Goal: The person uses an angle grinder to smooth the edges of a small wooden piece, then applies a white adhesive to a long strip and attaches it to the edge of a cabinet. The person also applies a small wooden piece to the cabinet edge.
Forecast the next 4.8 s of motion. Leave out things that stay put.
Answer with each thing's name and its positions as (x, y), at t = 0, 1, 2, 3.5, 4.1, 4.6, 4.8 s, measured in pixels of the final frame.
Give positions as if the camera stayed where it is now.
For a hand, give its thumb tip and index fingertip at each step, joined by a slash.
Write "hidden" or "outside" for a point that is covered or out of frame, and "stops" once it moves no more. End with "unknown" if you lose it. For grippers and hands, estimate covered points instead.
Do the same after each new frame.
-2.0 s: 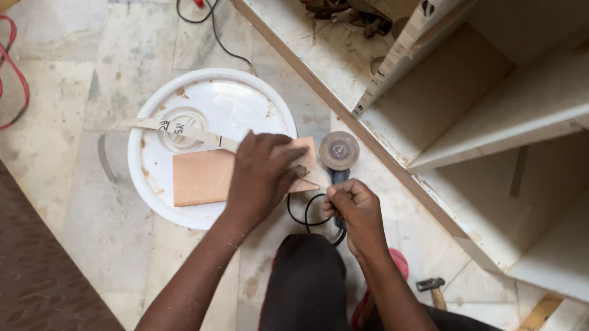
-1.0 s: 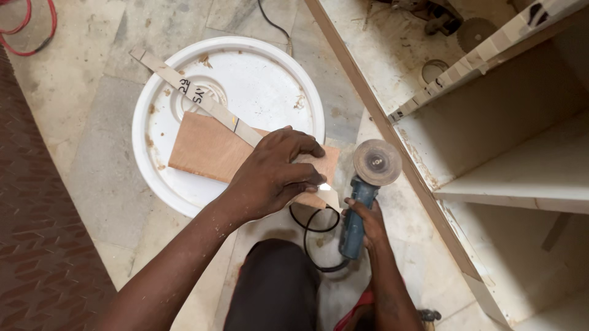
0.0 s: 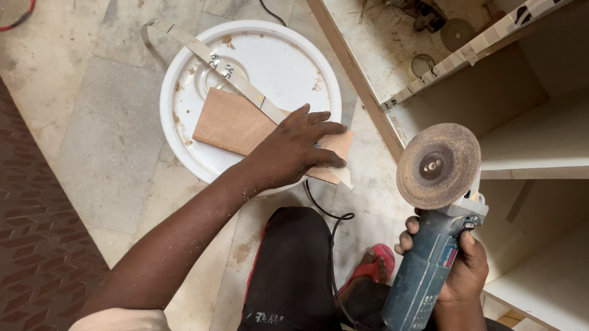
blue angle grinder: (435, 233) (430, 221) (411, 208) (415, 206) (436, 209) stops
long printed laminate edge strip: (260, 100) (264, 107) (267, 104) (270, 99) (235, 99) (238, 90) (270, 81)
left hand: (322, 166)/(337, 165) (329, 169)/(330, 165) (331, 168)/(338, 163) (332, 164)/(346, 147) (310, 166)/(308, 119) (283, 134)/(291, 119) (296, 132)/(303, 124)
right hand: (471, 236)/(422, 208) (474, 218)/(414, 205) (434, 200)/(394, 198) (435, 195)/(400, 191) (465, 197)/(419, 193) stops

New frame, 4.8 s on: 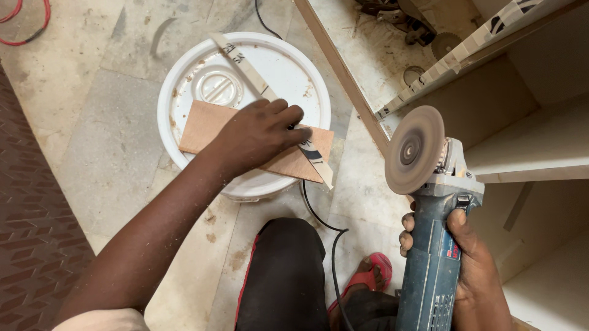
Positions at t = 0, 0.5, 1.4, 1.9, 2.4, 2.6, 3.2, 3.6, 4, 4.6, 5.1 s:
blue angle grinder: (435, 223) (427, 216) (412, 199) (411, 198) (409, 197) (409, 196) (409, 196) (408, 195) (408, 193) stops
left hand: (294, 143)/(301, 136) (332, 159)/(319, 129) (339, 158)/(317, 128) stops
right hand: (463, 213)/(417, 203) (454, 204)/(408, 201) (432, 187)/(396, 187) (431, 184)/(397, 185) (427, 182)/(396, 184) (426, 183)/(395, 184) (424, 182)/(394, 182) (422, 180)/(395, 181) stops

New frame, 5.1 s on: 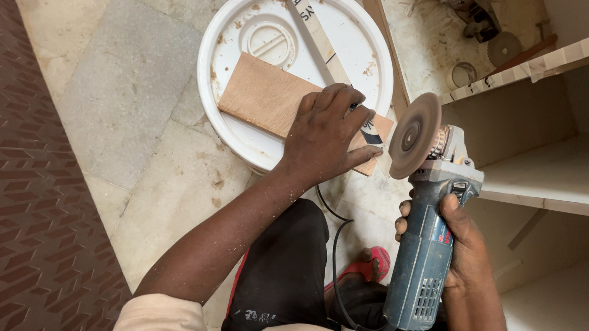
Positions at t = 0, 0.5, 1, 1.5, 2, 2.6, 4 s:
blue angle grinder: (430, 208) (433, 207) (428, 207) (430, 203) (438, 208) (438, 221) (384, 215)
long printed laminate edge strip: (330, 59) (332, 58) (330, 58) (332, 59) (334, 61) (339, 64) (361, 48)
left hand: (376, 153)/(365, 116) (376, 153)/(364, 116) (376, 153)/(364, 116) (377, 153)/(365, 116) (375, 154)/(367, 118) (380, 168)/(371, 116) (377, 163)/(383, 167)
right hand: (454, 198)/(417, 193) (456, 199)/(419, 190) (452, 197)/(416, 192) (454, 194)/(418, 188) (475, 203)/(424, 188) (467, 218)/(428, 206) (397, 213)/(376, 198)

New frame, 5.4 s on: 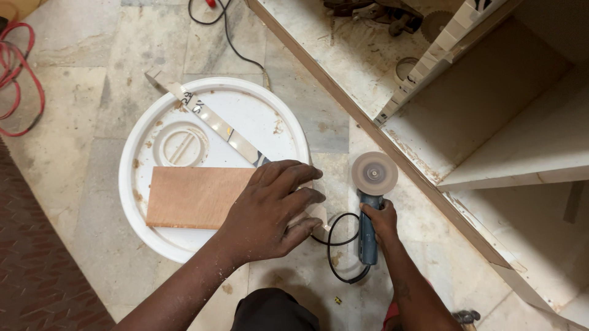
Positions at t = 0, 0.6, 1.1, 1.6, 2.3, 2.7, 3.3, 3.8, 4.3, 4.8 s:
long printed laminate edge strip: (231, 136) (238, 131) (271, 184) (278, 277) outside outside outside hidden hidden hidden
left hand: (318, 222)/(317, 198) (320, 214)/(317, 195) (410, 285)/(452, 259) outside outside outside outside outside outside outside
right hand: (361, 204)/(372, 202) (370, 209)/(381, 211) (402, 275)/(399, 254) outside outside outside outside unknown

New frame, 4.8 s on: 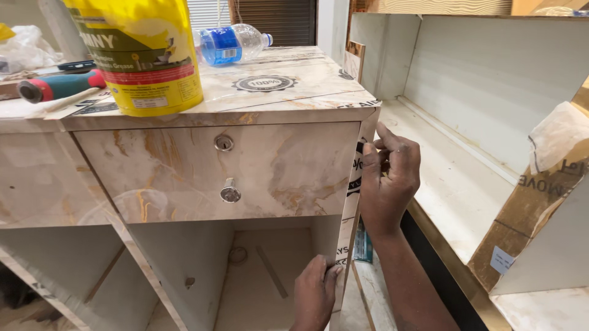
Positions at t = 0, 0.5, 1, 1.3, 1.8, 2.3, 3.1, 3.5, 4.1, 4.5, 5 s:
long printed laminate edge strip: (350, 210) (355, 207) (358, 209) (359, 210) (357, 214) (358, 213) (361, 213) (363, 210) (360, 218) (360, 213) (364, 183)
left hand: (337, 267)/(332, 265) (339, 254)/(332, 255) (346, 247)/(340, 245) (348, 247)/(342, 246) (352, 155)/(353, 124) (370, 136)/(361, 107) (369, 132)/(359, 110) (370, 132)/(360, 108) (371, 129)/(380, 116) (370, 149)/(381, 121) (364, 158)/(373, 120)
right hand: (365, 144)/(378, 126) (357, 143)/(381, 115) (360, 146)/(382, 123) (362, 148)/(383, 123) (361, 149)/(385, 125) (368, 149)/(384, 127) (362, 176)/(372, 167) (357, 179)/(372, 169) (354, 180)/(373, 160) (352, 179)/(372, 161) (349, 190)/(370, 171)

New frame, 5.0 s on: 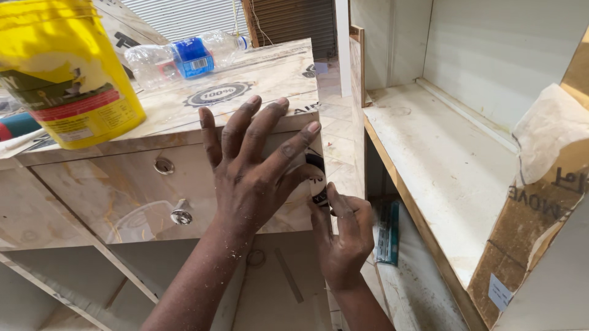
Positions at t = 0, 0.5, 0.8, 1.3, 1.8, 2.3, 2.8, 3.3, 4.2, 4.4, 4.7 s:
long printed laminate edge strip: (320, 198) (320, 196) (321, 198) (315, 201) (315, 203) (314, 201) (312, 201) (314, 200) (308, 203) (307, 208) (308, 211)
left hand: (319, 170)/(316, 128) (320, 169)/(316, 127) (322, 173)/(316, 130) (318, 171)/(313, 138) (319, 175)/(312, 139) (317, 174)/(310, 137) (317, 174)/(306, 136) (314, 171)/(304, 140) (310, 177)/(303, 137) (308, 178)/(299, 139) (304, 180)/(297, 146)

